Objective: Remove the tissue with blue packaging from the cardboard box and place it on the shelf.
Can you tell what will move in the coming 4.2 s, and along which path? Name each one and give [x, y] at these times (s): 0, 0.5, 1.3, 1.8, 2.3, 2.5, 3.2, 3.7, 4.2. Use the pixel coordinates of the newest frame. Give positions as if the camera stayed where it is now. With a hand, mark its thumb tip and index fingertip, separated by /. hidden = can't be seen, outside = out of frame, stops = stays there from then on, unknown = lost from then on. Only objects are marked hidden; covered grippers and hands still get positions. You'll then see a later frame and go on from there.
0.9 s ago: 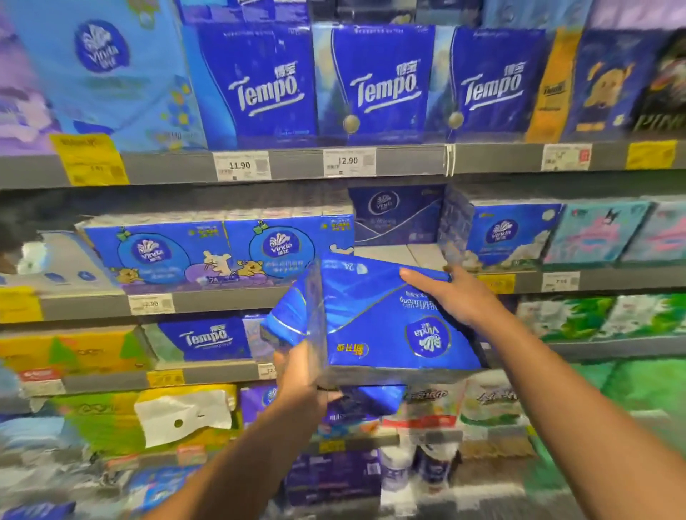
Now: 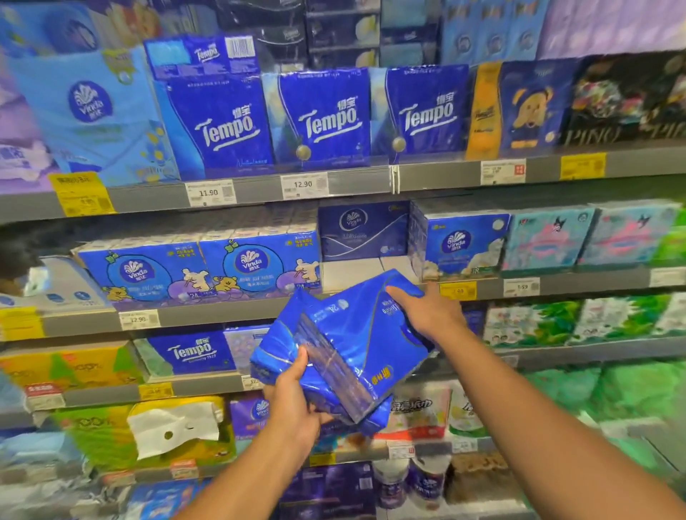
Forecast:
blue Vinda tissue pack: [362, 341] [369, 280] [359, 249] [378, 244] [363, 243] [362, 242] hidden hidden hidden
blue Vinda tissue pack: [292, 352] [294, 337] [269, 311] [298, 313] [295, 305] [312, 303] [373, 252] [376, 248] [367, 248]
left hand: [310, 347]/[308, 355] [287, 333]/[272, 334] [241, 317]/[225, 298] [277, 310]/[261, 305] [273, 307]/[260, 302] [290, 307]/[280, 294] [343, 276]/[305, 257] [346, 273]/[329, 258] [347, 277]/[336, 264]
right hand: [386, 286]/[426, 290] [388, 265]/[397, 259] [393, 270]/[372, 216] [387, 267]/[378, 207] [360, 236]/[351, 224] [358, 234]/[364, 221] [379, 244]/[368, 203] [388, 244]/[370, 199] [388, 259]/[378, 210]

